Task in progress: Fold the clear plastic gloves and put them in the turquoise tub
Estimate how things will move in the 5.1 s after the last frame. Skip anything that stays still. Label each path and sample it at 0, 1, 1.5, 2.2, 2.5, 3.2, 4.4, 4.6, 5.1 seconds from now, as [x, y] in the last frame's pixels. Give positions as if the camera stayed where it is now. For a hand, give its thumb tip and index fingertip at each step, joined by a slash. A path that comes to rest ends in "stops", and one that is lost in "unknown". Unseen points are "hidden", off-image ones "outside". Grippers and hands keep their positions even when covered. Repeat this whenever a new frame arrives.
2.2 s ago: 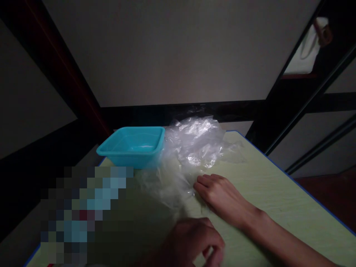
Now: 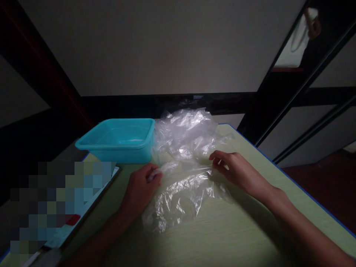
clear plastic glove: [184, 193] [191, 190] [205, 208] [207, 212] [207, 212] [203, 209] [206, 214] stops
left hand: [162, 174]/[160, 177] [183, 224]/[193, 191] [191, 249]/[203, 209] [192, 235]/[202, 216] [190, 238]/[202, 217] [185, 239]/[194, 196] [191, 238]/[203, 214] [191, 230]/[201, 209] [189, 234]/[202, 208]
right hand: [216, 165]/[209, 163] [208, 167]/[206, 167] [204, 174]/[198, 170] [209, 174]/[199, 165] [224, 167]/[215, 162] [203, 176]/[205, 180] [205, 180]/[187, 175] [196, 186]/[178, 177] [192, 181]/[181, 167]

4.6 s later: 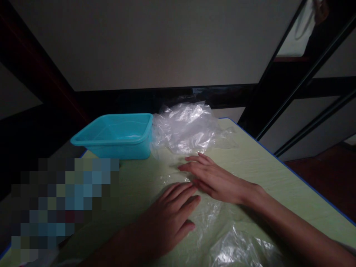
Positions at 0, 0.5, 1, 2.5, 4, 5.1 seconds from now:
clear plastic glove: [206, 208] [207, 209] [205, 207] [203, 206] [199, 205] [203, 203]
left hand: [191, 224]/[202, 202] [190, 227]/[203, 201] [189, 218]/[193, 186] [187, 211]/[180, 176] [193, 204]/[183, 174] [196, 210]/[192, 176]
right hand: [196, 180]/[178, 172] [193, 175]/[180, 161] [204, 157]/[195, 153] [203, 175]/[205, 154] [188, 188]/[186, 159] [198, 171]/[207, 185]

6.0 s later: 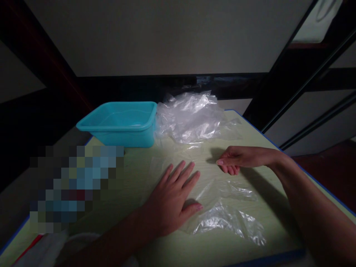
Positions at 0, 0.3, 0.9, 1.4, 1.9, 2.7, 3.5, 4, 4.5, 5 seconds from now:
clear plastic glove: [205, 190] [204, 189] [201, 187] [201, 187] [200, 186] [200, 187] [200, 185] [196, 182] [193, 176] [191, 175]
right hand: [215, 167]/[229, 174] [220, 165]/[235, 173] [211, 184]/[222, 195] [231, 195]/[247, 198] [227, 209]/[231, 212] [242, 225]/[252, 228] [218, 197]/[220, 197] [225, 215]/[226, 219] [206, 212]/[201, 202] [220, 201]/[216, 202]

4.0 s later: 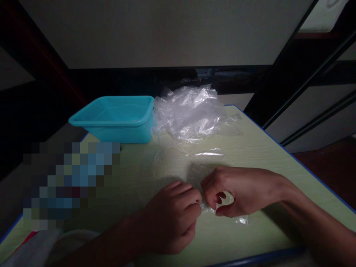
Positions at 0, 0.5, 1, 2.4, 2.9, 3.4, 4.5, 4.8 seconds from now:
clear plastic glove: [194, 179] [191, 173] [188, 172] [189, 173] [189, 174] [191, 177] [194, 186] [194, 187]
left hand: [194, 214]/[191, 221] [189, 200]/[193, 209] [191, 198]/[192, 205] [178, 214]/[205, 190] [193, 197]/[205, 191] [202, 205]/[208, 208] outside/[233, 232] outside/[234, 226]
right hand: [223, 212]/[223, 216] [204, 209]/[198, 199] [217, 198]/[213, 199] [229, 184]/[224, 192] [224, 176]/[225, 184] [221, 176]/[222, 183] [214, 168]/[217, 176] [210, 167]/[214, 173]

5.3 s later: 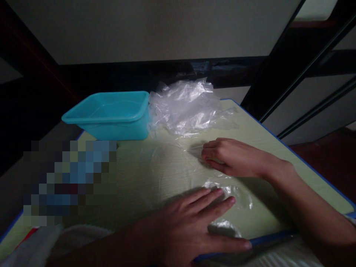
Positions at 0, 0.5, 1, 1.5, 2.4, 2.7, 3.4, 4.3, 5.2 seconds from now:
clear plastic glove: [190, 179] [195, 182] [195, 182] [192, 184] [193, 181] [194, 181] [191, 177] [188, 175] [197, 176]
left hand: outside/[248, 245] [196, 202]/[198, 171] [196, 219]/[196, 171] [184, 206]/[183, 166] [172, 202]/[187, 192] [182, 226]/[192, 209] [183, 220]/[192, 208] [184, 250]/[200, 208] [183, 246]/[198, 202]
right hand: [206, 160]/[209, 165] [202, 191]/[187, 158] [210, 220]/[185, 161] [207, 215]/[184, 159] [223, 235]/[224, 228] [239, 244]/[232, 235] [229, 212]/[226, 223] [202, 182]/[195, 185] [215, 144]/[209, 140]

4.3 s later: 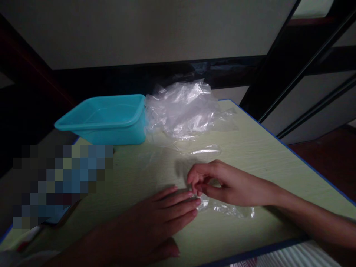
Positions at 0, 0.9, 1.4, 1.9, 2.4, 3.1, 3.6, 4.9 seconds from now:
clear plastic glove: [186, 181] [195, 182] [201, 191] [200, 193] [199, 193] [199, 191] [199, 191] [197, 197]
left hand: [183, 262]/[199, 215] [181, 259]/[197, 210] outside/[202, 233] [168, 198]/[177, 180] [168, 197]/[178, 179] [167, 197]/[178, 179] [169, 197]/[179, 179] [148, 163]/[151, 165]
right hand: [201, 188]/[193, 192] [214, 147]/[208, 144] [213, 148]/[209, 149] [192, 166]/[187, 149] [191, 165]/[186, 148] [195, 156]/[187, 147] [196, 151]/[196, 151] [204, 164]/[197, 167]

